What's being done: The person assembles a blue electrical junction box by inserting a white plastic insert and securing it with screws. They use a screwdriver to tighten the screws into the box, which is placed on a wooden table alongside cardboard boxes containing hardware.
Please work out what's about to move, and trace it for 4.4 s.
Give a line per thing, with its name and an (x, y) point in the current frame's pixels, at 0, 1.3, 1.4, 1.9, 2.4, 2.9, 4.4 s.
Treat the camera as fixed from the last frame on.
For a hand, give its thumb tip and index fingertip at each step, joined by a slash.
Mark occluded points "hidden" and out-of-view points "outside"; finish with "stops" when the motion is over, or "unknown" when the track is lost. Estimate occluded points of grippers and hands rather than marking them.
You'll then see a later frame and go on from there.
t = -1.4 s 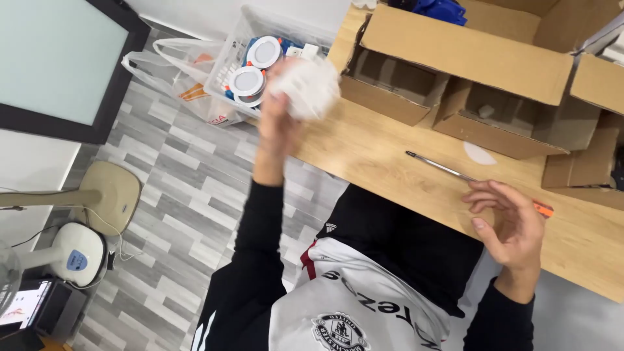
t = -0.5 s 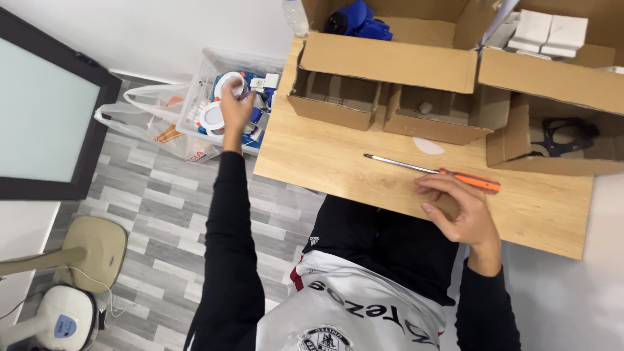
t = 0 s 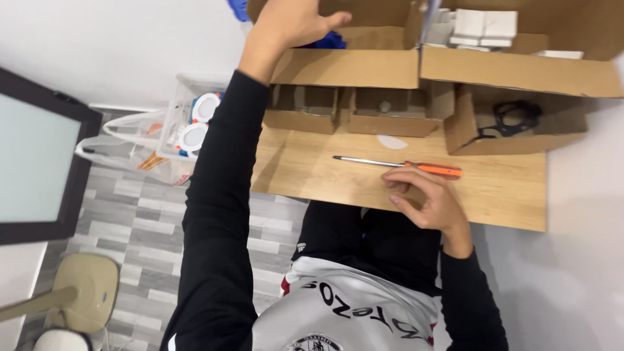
blue socket cover with black core: hidden (389, 81) (389, 125) (382, 193) (383, 186) (383, 189) (390, 188)
black rubber gasket: hidden hidden hidden hidden hidden (505, 122) (393, 192)
left hand: (349, 19)/(314, 17) (388, 92)/(409, 57) (392, 141)/(410, 110) (381, 204)/(396, 183) (386, 197)/(405, 193) (387, 203)/(402, 184) (378, 196)/(382, 196)
right hand: (390, 195)/(385, 179) (460, 155)/(459, 148) (498, 127)/(498, 119) (500, 104)/(510, 118) (491, 119)/(505, 130) (521, 115)/(513, 109) (404, 206)/(410, 197)

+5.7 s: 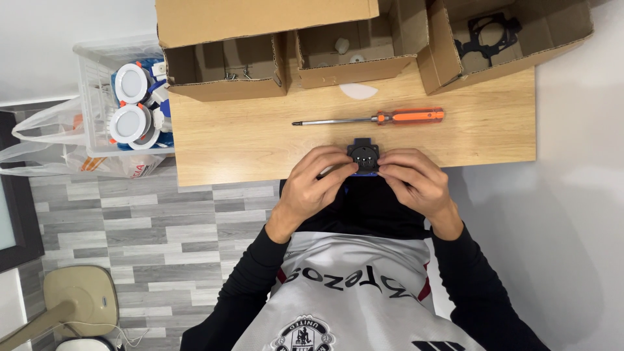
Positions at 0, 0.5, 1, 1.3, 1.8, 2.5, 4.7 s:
blue socket cover with black core: (364, 158) (364, 158) (365, 157) (365, 158) (365, 157) (363, 158) (331, 164)
black rubber gasket: (364, 156) (365, 156) (365, 155) (365, 157) (365, 157) (363, 156) (335, 163)
left hand: (350, 165)/(359, 166) (350, 164)/(359, 163) (347, 169)/(355, 171) (350, 174)/(355, 175) (363, 177)/(362, 135) (365, 176)/(358, 137) (339, 186)/(320, 144)
right hand: (380, 166)/(378, 165) (376, 164)/(376, 162) (377, 167)/(373, 166) (378, 170)/(374, 170) (378, 172)/(375, 171) (378, 174)/(375, 173) outside

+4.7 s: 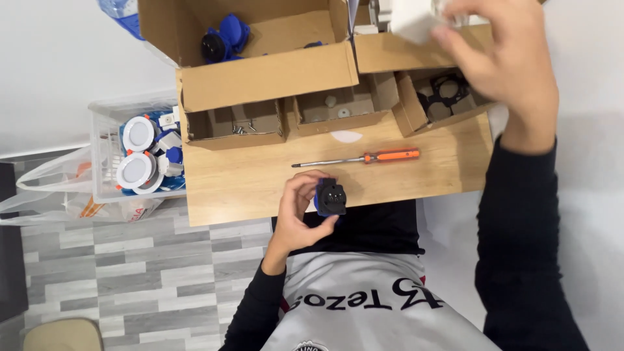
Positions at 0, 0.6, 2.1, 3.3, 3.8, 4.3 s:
blue socket cover with black core: (329, 198) (305, 190) (357, 189) (359, 199) (358, 201) (354, 199)
black rubber gasket: (331, 197) (302, 190) hidden hidden hidden hidden
white plastic junction box base: (414, 18) (361, 183) (352, 190) (358, 181) stops
left hand: (336, 216)/(318, 181) (313, 207)/(299, 168) (358, 203)/(365, 173) (372, 213)/(349, 165) (370, 215)/(351, 165) (375, 226)/(357, 173)
right hand: (437, 22)/(446, 22) (362, 199)/(365, 177) (359, 205)/(361, 163) (374, 207)/(366, 157) (364, 209)/(364, 164) (369, 195)/(361, 159)

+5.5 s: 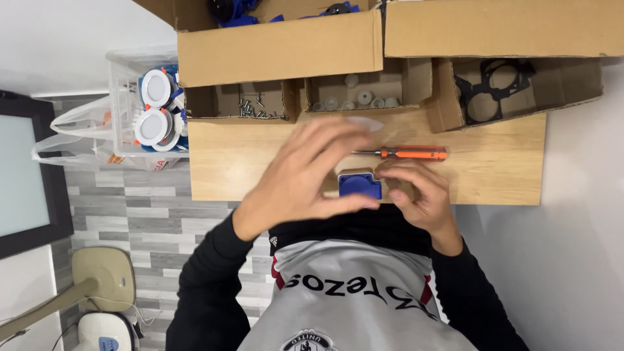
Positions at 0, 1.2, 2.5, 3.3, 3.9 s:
blue socket cover with black core: (360, 187) (356, 193) (356, 193) (351, 201) (352, 209)
white plastic junction box base: (358, 180) (355, 190) (352, 194) (350, 193) (355, 191)
small white plastic insert: hidden hidden (397, 187) (379, 193) (384, 195)
left hand: (378, 210)/(374, 142) (393, 133)/(406, 120) (362, 215)/(357, 173) (355, 211)/(352, 182) (357, 217)/(353, 193)
right hand: (385, 189)/(380, 171) (391, 185)/(379, 172) (394, 193)/(404, 176) (378, 197)/(379, 187) (380, 201)/(383, 190)

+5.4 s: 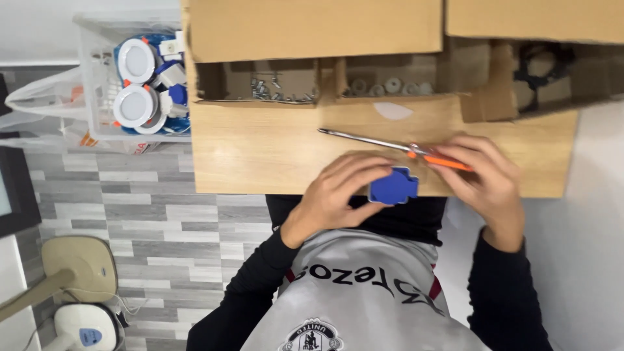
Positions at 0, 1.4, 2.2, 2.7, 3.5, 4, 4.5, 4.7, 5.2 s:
blue socket cover with black core: (393, 187) (386, 172) (391, 190) stops
white plastic junction box base: (390, 183) (381, 167) (385, 188) stops
orange-handled screwdriver: (405, 148) (351, 82) (488, 179) (515, 197) (504, 185) (523, 181) (528, 219) (529, 229) (497, 217)
small metal screw: hidden hidden (329, 128) (348, 155) (344, 161) (370, 178) (410, 209) (418, 212) (416, 201)
left hand: (391, 201)/(390, 170) (382, 191)/(385, 157) (335, 150)/(316, 127) (341, 153)/(341, 150) (340, 167)/(341, 167) (377, 190)/(375, 183) (375, 202)/(405, 178) (379, 203)/(406, 178) (389, 204)/(411, 181)
right hand: (431, 164)/(442, 145) (426, 128)/(454, 102) (590, 223)/(616, 173) (615, 236)/outside (621, 216)/(575, 175) outside/(590, 147) outside/(594, 165) outside/(583, 177) (538, 236)/(520, 175)

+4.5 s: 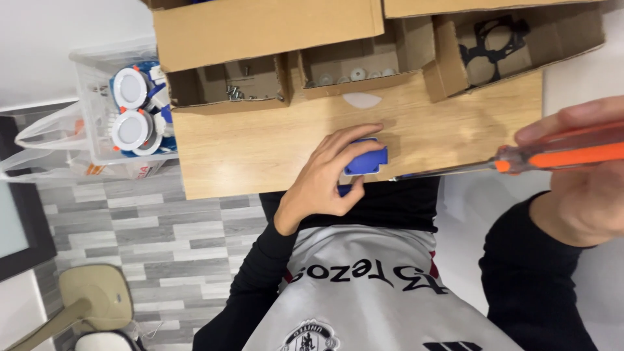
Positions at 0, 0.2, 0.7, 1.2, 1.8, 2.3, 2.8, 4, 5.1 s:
orange-handled screwdriver: (497, 164) (482, 161) (456, 158) (442, 160) (444, 169) (445, 165) (449, 167) (443, 167) (444, 169)
small metal screw: (392, 179) (390, 173) (389, 163) (390, 161) (392, 161) (394, 159) stops
left hand: (357, 177)/(380, 147) (362, 178)/(382, 148) (372, 178)/(387, 150) (380, 181)/(388, 149) stops
right hand: outside/(563, 108) (599, 183)/(543, 113) (507, 177)/(483, 121) (460, 183)/(472, 125) (529, 159)/(443, 132) (484, 164)/(545, 187) (536, 151)/(437, 158) (496, 179)/(456, 167) (451, 192)/(475, 157)

